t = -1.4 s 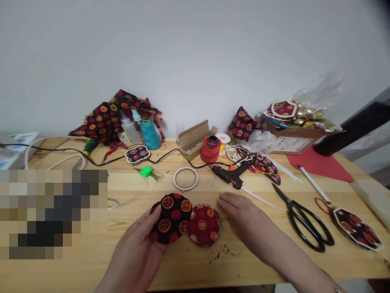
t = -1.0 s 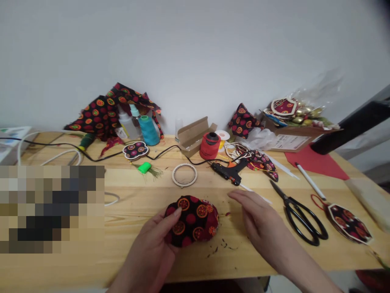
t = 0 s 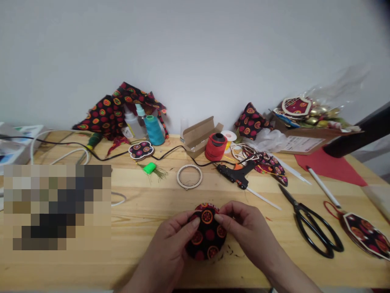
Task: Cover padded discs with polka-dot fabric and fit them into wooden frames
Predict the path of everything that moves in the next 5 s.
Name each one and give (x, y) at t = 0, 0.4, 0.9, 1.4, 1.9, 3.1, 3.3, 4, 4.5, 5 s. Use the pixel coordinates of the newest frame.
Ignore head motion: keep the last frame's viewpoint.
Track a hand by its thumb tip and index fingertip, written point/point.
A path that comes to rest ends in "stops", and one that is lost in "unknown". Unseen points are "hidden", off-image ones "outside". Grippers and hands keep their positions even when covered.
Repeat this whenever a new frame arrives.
black polka-dot fabric circle: (205, 234) (213, 228) (211, 231) (208, 244) (206, 246) (206, 246) (205, 246) (207, 253) (208, 257) (209, 259)
black scissors: (308, 217) (308, 217) (305, 215) (256, 249) (248, 247) (249, 251) stops
left hand: (204, 216)/(211, 209) (214, 213)/(218, 212) (213, 214)/(215, 209) (213, 226)/(212, 225) (212, 227)/(211, 225) (211, 226)/(211, 228) (211, 226)/(211, 229) (215, 231)/(213, 236) (214, 234)/(214, 240) (215, 234)/(213, 239)
right hand: (216, 216)/(217, 221) (259, 211)/(255, 213) (316, 228)/(307, 219) (266, 284)/(250, 255) (270, 287)/(248, 274) (268, 284)/(259, 292) (270, 282)/(259, 291) (273, 288)/(268, 291) (273, 283)/(266, 292) (274, 282)/outside

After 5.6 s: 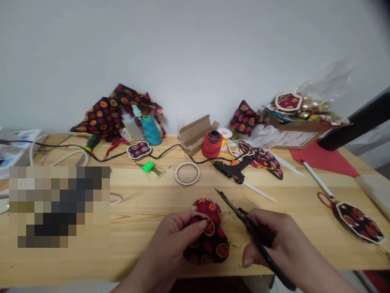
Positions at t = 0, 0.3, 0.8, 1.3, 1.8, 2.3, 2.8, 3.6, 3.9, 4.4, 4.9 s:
black polka-dot fabric circle: (207, 242) (214, 254) (209, 236) (205, 240) (206, 240) (208, 241) (209, 242) (209, 244) (208, 243) stops
black scissors: (252, 229) (242, 223) (243, 215) (244, 217) (237, 238) (234, 239) (233, 240) (236, 242) (236, 243) (238, 244) (239, 244)
left hand: (212, 220)/(216, 225) (217, 224)/(220, 231) (214, 222)/(217, 220) (208, 216)/(212, 216) (210, 217)/(212, 217) (213, 219)/(216, 219) (214, 222)/(216, 222) (213, 223)/(217, 223) (214, 225)/(216, 224) (211, 220)/(216, 222) (213, 225)/(217, 228)
right hand: (235, 247)/(257, 246) (220, 237)/(230, 231) (220, 224)/(229, 224) (217, 235)/(229, 233) (235, 266)/(239, 250) (238, 263)/(236, 251) (235, 268)/(232, 257) (241, 275)/(239, 269) (243, 277)/(245, 269) (249, 279)/(247, 272) (252, 278)/(246, 268)

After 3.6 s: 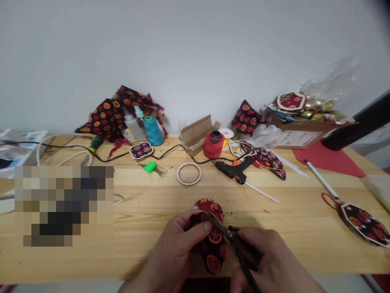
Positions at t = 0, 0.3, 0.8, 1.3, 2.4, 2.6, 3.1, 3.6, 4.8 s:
black polka-dot fabric circle: (210, 244) (209, 243) (208, 240) (209, 241) (209, 244) (203, 238) (190, 249) hidden (183, 238)
black scissors: (238, 243) (238, 243) (239, 244) (241, 244) (245, 246) (248, 236) (248, 233) (247, 237) hidden
left hand: (214, 223)/(218, 223) (215, 225)/(217, 224) (212, 220)/(218, 222) (214, 225)/(219, 229) (215, 225)/(219, 232) (210, 218)/(213, 224) (207, 217)/(206, 213) (210, 223)/(218, 222) (202, 210)/(199, 219)
right hand: (243, 276)/(240, 270) (245, 278)/(246, 270) (251, 280)/(249, 272) (254, 279)/(247, 269) (254, 273)/(256, 276) (247, 256)/(259, 263) (244, 239)/(258, 239) (253, 233)/(255, 242) unknown

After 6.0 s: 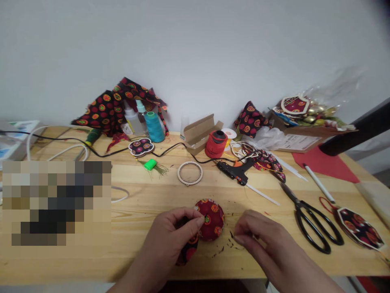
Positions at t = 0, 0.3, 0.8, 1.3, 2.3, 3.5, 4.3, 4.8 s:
black polka-dot fabric circle: (187, 246) (204, 257) (205, 247) (215, 236) hidden (256, 200) stops
red fabric-covered padded disc: (209, 219) (209, 219) (209, 219) (209, 219) (207, 218) (209, 207) stops
black hot glue gun: (235, 172) (235, 172) (235, 172) (235, 172) (235, 172) (235, 168) (230, 172) (227, 173)
left hand: (207, 217)/(205, 224) (222, 228)/(219, 237) (211, 214)/(217, 220) (218, 224)/(222, 213) (192, 231)/(190, 197) (194, 207)/(193, 189) (203, 218)/(189, 187) unknown
right hand: (235, 228)/(237, 242) (230, 229)/(232, 243) (264, 269)/(261, 270) (254, 249)/(243, 232) (216, 235)/(211, 205) (255, 174)/(242, 171) (241, 171)/(227, 164) (232, 154)/(219, 150)

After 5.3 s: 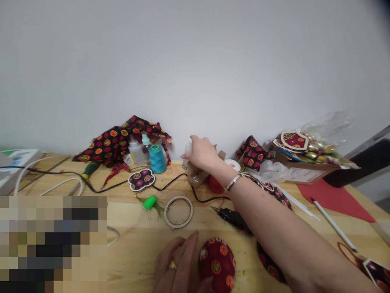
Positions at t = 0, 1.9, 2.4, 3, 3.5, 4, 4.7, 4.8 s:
translucent glue squeeze bottle: (188, 156) outside outside (253, 274) (256, 266) (257, 260) (248, 255) (249, 253)
left hand: (200, 267)/(194, 237) outside outside outside/(212, 282) outside/(210, 281) stops
right hand: (185, 153)/(190, 143) outside (249, 287)/(256, 274) (233, 273)/(240, 255) (237, 264)/(244, 250) (239, 259)/(246, 247) (233, 258)/(239, 246) (234, 255)/(238, 244)

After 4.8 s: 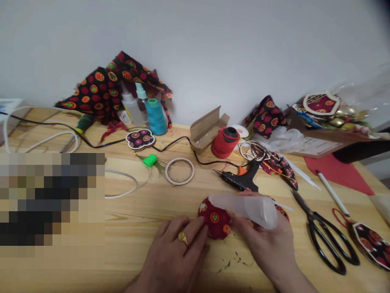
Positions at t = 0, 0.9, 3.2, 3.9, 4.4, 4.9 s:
translucent glue squeeze bottle: (246, 208) (264, 212) (279, 258) (273, 257) (278, 247) (259, 252)
left hand: (201, 242)/(209, 227) (203, 239)/(209, 229) (197, 237)/(207, 228) (197, 237)/(207, 228) (191, 237)/(202, 218) (195, 235)/(201, 213)
right hand: (232, 208)/(237, 200) (247, 212)/(253, 205) (259, 252)/(265, 241) (255, 256)/(261, 244) (255, 245)/(263, 235) (237, 254)/(245, 239)

